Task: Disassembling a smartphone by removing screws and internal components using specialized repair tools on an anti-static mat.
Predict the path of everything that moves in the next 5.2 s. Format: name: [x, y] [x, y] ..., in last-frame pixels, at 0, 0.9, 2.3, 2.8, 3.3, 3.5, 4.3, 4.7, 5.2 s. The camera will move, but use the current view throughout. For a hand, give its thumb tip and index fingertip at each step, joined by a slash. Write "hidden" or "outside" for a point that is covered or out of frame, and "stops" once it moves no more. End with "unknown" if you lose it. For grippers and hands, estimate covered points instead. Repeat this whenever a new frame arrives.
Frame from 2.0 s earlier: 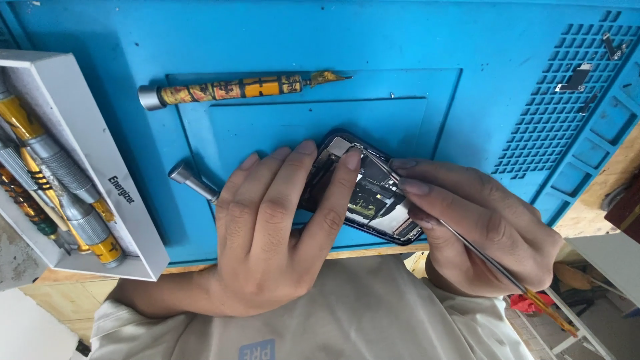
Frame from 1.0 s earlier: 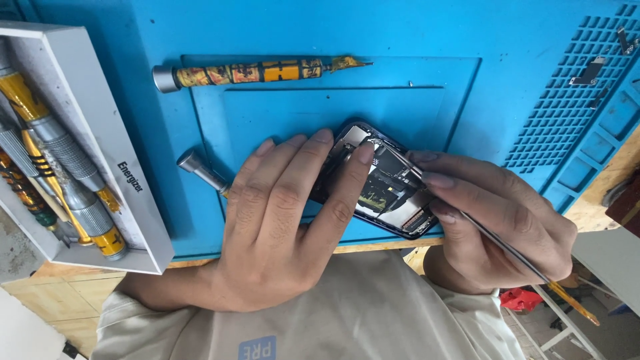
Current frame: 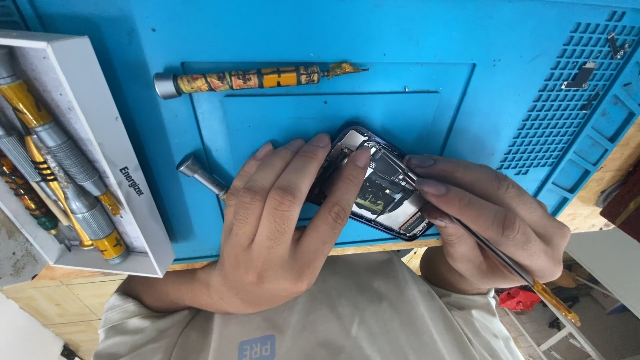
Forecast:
metal tweezers with orange taped end: [486, 242] [502, 231] [534, 104] [529, 99] [534, 107] [531, 117] [524, 232] [517, 244] [509, 251]
left hand: [343, 166]/[363, 152] [333, 173]/[358, 158] [341, 187]/[353, 171] [338, 185]/[355, 167] [337, 180]/[358, 161] [334, 177]/[358, 159] [337, 172]/[358, 157] stops
right hand: [437, 221]/[433, 191] [444, 196]/[442, 179] [473, 113]/[421, 129] [464, 108]/[436, 108] [463, 112]/[443, 111] [462, 113]/[441, 118] [458, 209]/[444, 179] [443, 205]/[437, 180] [437, 207]/[434, 185]

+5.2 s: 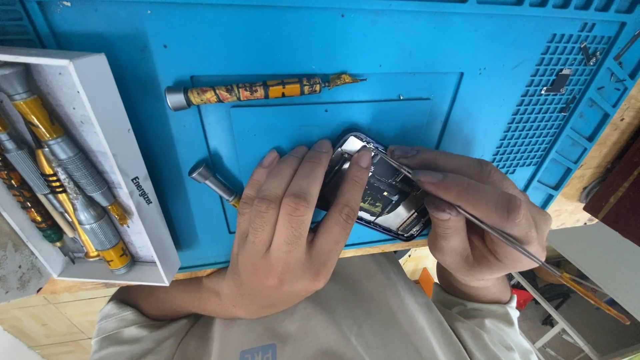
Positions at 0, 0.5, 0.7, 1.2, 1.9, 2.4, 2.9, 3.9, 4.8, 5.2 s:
metal tweezers with orange taped end: [504, 238] [501, 240] [499, 242] [499, 241] [500, 239] [500, 240] [505, 236] [498, 247] [531, 252] [229, 201]
left hand: [340, 173]/[363, 154] [341, 173]/[363, 154] [338, 175]/[364, 155] [341, 173]/[363, 156] [345, 173]/[365, 155] [344, 170]/[366, 155] [345, 172]/[366, 156] [346, 172]/[365, 159] [314, 344]/[335, 310] outside
right hand: [437, 202]/[432, 182] [436, 206]/[428, 180] [436, 204]/[427, 182] [435, 203]/[424, 180] [436, 204]/[427, 179] [435, 203]/[426, 182] [441, 203]/[434, 178] [435, 211]/[426, 187] [493, 308]/[472, 259] [225, 277]/[281, 285]

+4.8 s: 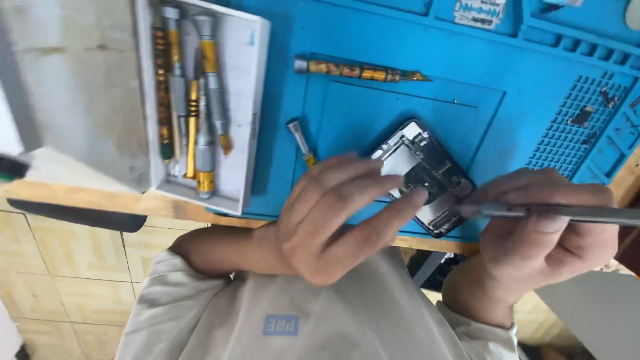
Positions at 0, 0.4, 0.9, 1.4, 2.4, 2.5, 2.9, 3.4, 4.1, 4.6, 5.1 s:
metal tweezers with orange taped end: [560, 212] [313, 146] [342, 210] [342, 210] [342, 210] [342, 210] [342, 210] [342, 210] [325, 180] outside [611, 110]
slim silver screwdriver with gold band: [302, 143] [302, 143] [282, 165] outside [577, 106] [578, 102] [590, 104] [477, 194] [296, 104] [358, 121] [350, 119]
left hand: [399, 212]/[415, 196] [271, 294]/[276, 306] [276, 314]/[280, 312] [399, 254]/[409, 256] [443, 142]/[454, 121] [448, 149]/[456, 130] [419, 146]/[418, 137] unknown
right hand: [535, 209]/[514, 200] [305, 196]/[347, 212] [323, 221]/[316, 236] [631, 182]/outside [526, 134]/[586, 120] [524, 130]/[587, 116] [537, 123]/[596, 109] [343, 254]/[390, 237] [346, 246]/[348, 221] [549, 125]/[574, 118] [524, 97]/[536, 89]

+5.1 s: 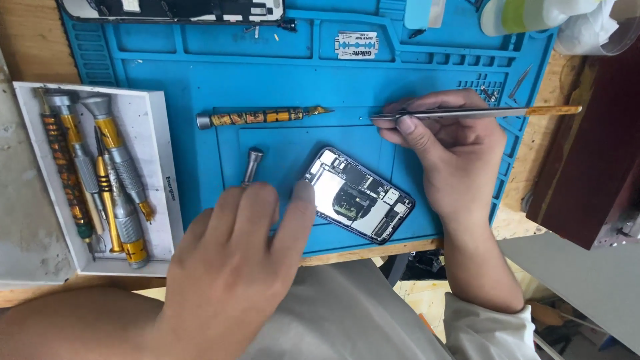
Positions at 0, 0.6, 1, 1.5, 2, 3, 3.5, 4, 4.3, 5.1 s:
metal tweezers with orange taped end: [476, 113] [470, 113] [475, 111] [471, 112] [481, 162] [446, 205] [431, 218] [431, 220] [435, 218] [445, 211]
left hand: [303, 205]/[298, 191] [309, 227]/[303, 197] [306, 233]/[300, 199] [305, 231]/[308, 199] [302, 210]/[316, 179] [287, 194]/[325, 161] stops
right hand: [400, 119]/[408, 110] [390, 118]/[398, 109] [392, 118]/[402, 109] [388, 119]/[399, 109] [396, 155]/[409, 145] [356, 178]/[362, 169] [349, 184]/[354, 172] [346, 185]/[354, 172] [348, 184]/[356, 171] [352, 183]/[361, 170]

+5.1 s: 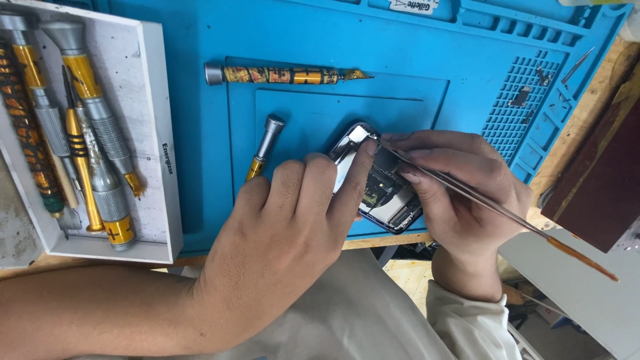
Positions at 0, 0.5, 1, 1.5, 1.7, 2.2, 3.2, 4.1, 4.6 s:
metal tweezers with orange taped end: [498, 210] [551, 211] [285, 214] [199, 170] stops
slim silver screwdriver with gold band: [262, 153] [262, 153] [212, 253] [374, 283] [542, 192] [511, 115] [476, 144] [468, 162] [463, 172]
left hand: [324, 181]/[371, 141] [274, 248]/[256, 277] outside outside [382, 342]/[376, 337] [354, 200]/[380, 165] [349, 188]/[366, 140] [345, 182]/[358, 138] [345, 184]/[352, 138]
right hand: [407, 172]/[417, 157] [514, 274]/[496, 234] [283, 346]/[307, 341] outside/[329, 336] [588, 294]/[558, 247] [459, 128]/outside [418, 140]/[499, 122] [404, 151]/[413, 130] [394, 154]/[408, 137]

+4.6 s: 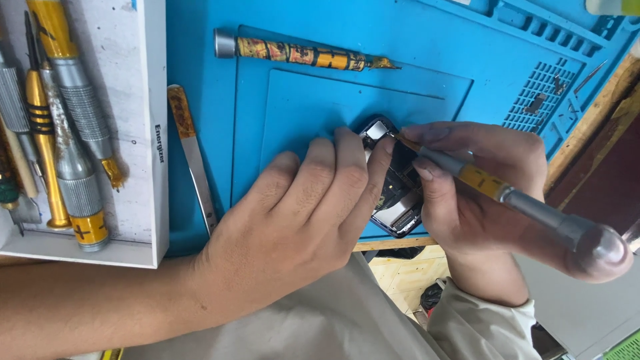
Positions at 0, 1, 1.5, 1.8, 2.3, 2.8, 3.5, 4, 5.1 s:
slim silver screwdriver with gold band: [486, 183] [479, 185] [472, 189] [467, 189] [468, 191] [470, 185] [475, 182] [471, 197] [535, 140]
left hand: [370, 190]/[381, 139] [368, 188]/[370, 131] [358, 182]/[367, 127] [355, 185]/[360, 123] [358, 189]/[360, 131] [361, 186]/[360, 129] [358, 183]/[357, 127] [360, 199]/[367, 135] [389, 182]/[404, 134]
right hand: [425, 160]/[439, 142] [418, 163]/[443, 136] [415, 159]/[433, 153] [416, 168]/[443, 140] [410, 171]/[445, 157] [420, 171]/[464, 167] [418, 159]/[441, 145] [417, 166]/[429, 156] [485, 131]/[494, 122]

